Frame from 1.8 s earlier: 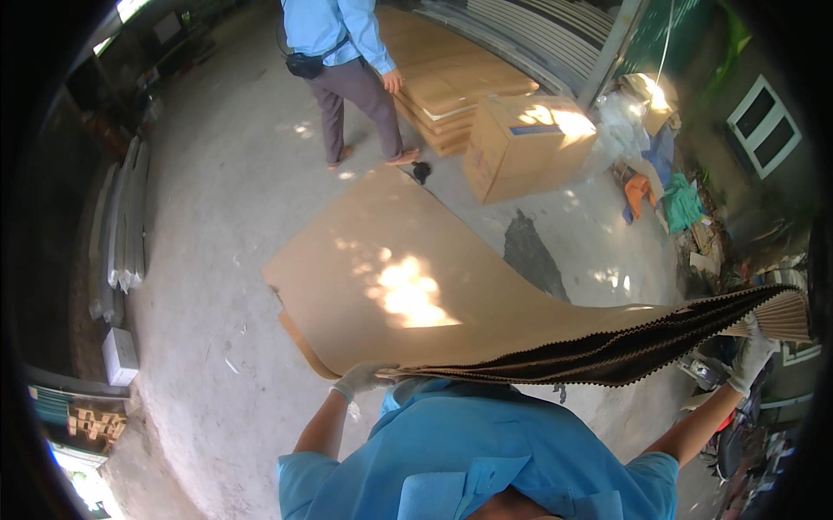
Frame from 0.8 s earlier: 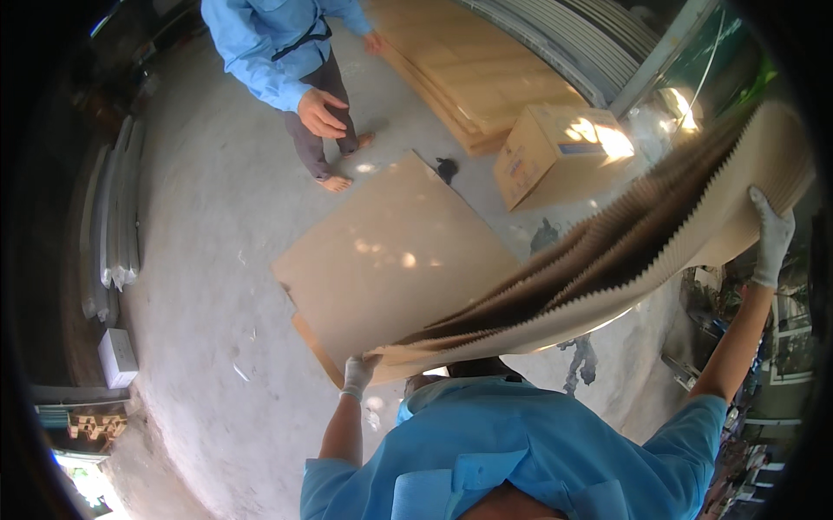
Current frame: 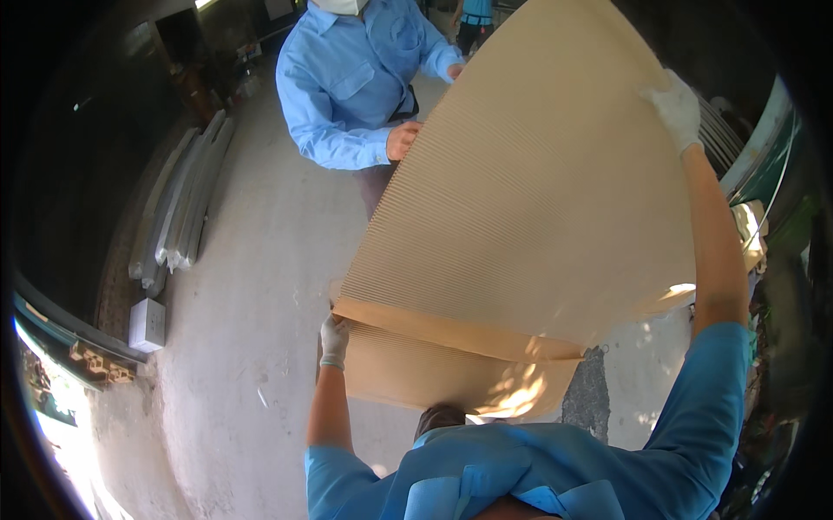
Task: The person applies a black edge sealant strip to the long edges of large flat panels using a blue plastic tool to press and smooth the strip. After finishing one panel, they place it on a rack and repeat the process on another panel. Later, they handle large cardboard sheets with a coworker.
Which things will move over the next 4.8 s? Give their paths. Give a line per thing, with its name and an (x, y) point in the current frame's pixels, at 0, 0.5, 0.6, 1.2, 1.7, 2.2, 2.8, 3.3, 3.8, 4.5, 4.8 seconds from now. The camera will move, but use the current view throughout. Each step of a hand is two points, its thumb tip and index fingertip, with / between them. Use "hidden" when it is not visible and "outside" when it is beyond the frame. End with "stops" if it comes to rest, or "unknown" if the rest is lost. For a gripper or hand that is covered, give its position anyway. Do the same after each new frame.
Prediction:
bundle of brown corrugated cardboard sheets: (521, 208) (462, 226) (451, 245) (443, 229) (381, 187) stops
left hand: (350, 316)/(344, 305) (354, 394)/(354, 393) (357, 411)/(359, 411) (362, 405)/(364, 403) (344, 372)/(344, 372) (359, 333)/(359, 333) (356, 368)/(355, 371) (373, 360)/(374, 361) (379, 365)/(378, 368) (367, 379)/(369, 381) (367, 370)/(368, 371)
right hand: (638, 86)/(654, 69) (530, 138)/(541, 121) (527, 149)/(538, 135) (474, 278)/(473, 263) (544, 408)/(548, 408) (518, 428)/(518, 433) (525, 412)/(525, 417) (535, 383)/(535, 385) (526, 384)/(524, 384) (511, 381)/(508, 381) (521, 374)/(526, 373)

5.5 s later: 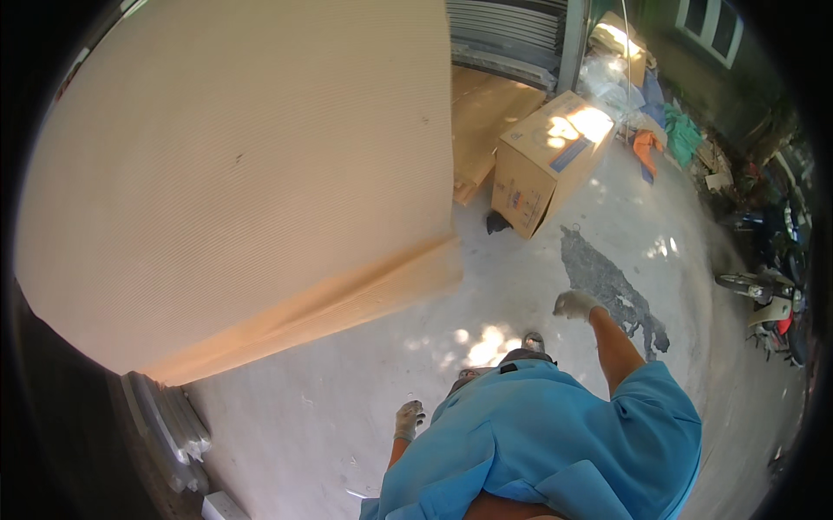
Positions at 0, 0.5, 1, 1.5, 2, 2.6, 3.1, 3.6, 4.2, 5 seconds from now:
left hand: (418, 403)/(419, 400) (420, 408)/(421, 407) (473, 453)/(474, 450) (421, 479)/(420, 475) outside (373, 447)/(373, 444) (355, 422)/(355, 419) (276, 400)/(280, 397) (280, 340)/(285, 338) (275, 292)/(279, 292)
right hand: (555, 316)/(558, 313) (555, 336)/(554, 337) (581, 345)/(580, 345) (547, 393)/(546, 392) (517, 432)/(520, 430) (481, 391)/(485, 388) (418, 314)/(435, 288) (334, 324)/(359, 301) (361, 275)/(374, 275) (380, 258)/(409, 244)

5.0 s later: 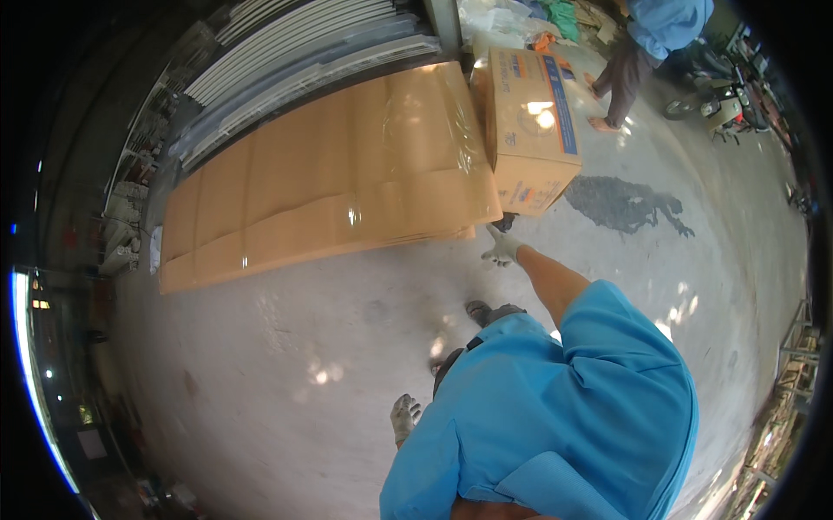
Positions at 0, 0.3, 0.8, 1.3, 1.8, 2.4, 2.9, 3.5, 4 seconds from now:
left hand: (408, 397)/(406, 395) (387, 403)/(387, 401) (383, 406)/(383, 403) (379, 400)/(380, 397) (397, 398)/(399, 398) (424, 380)/(427, 382) (413, 365)/(417, 366) (369, 307)/(389, 298) (362, 295)/(385, 284)
right hand: (483, 260)/(488, 229) (450, 263)/(458, 259) (493, 300)/(501, 304) (491, 309)/(494, 305) (496, 294)/(499, 295) (482, 254)/(485, 253) (483, 262)/(491, 264) (393, 293)/(400, 290) (396, 284)/(405, 292)

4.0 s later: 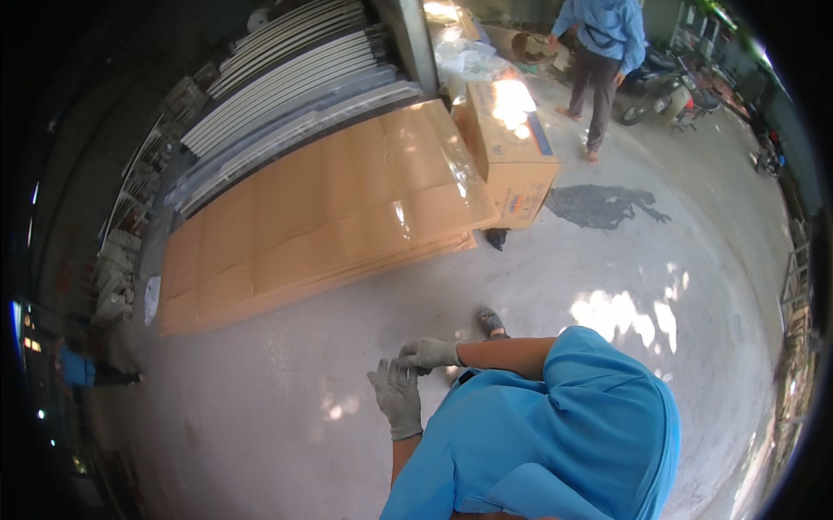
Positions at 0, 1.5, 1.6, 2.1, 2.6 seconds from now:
left hand: (366, 375)/(385, 359) (493, 258)/(493, 239) (484, 229)/(482, 213) (438, 216)/(430, 208) (483, 329)/(474, 326)
right hand: (396, 361)/(404, 365) (475, 262)/(462, 240) (485, 224)/(479, 204) (456, 219)/(451, 227) (469, 304)/(464, 308)

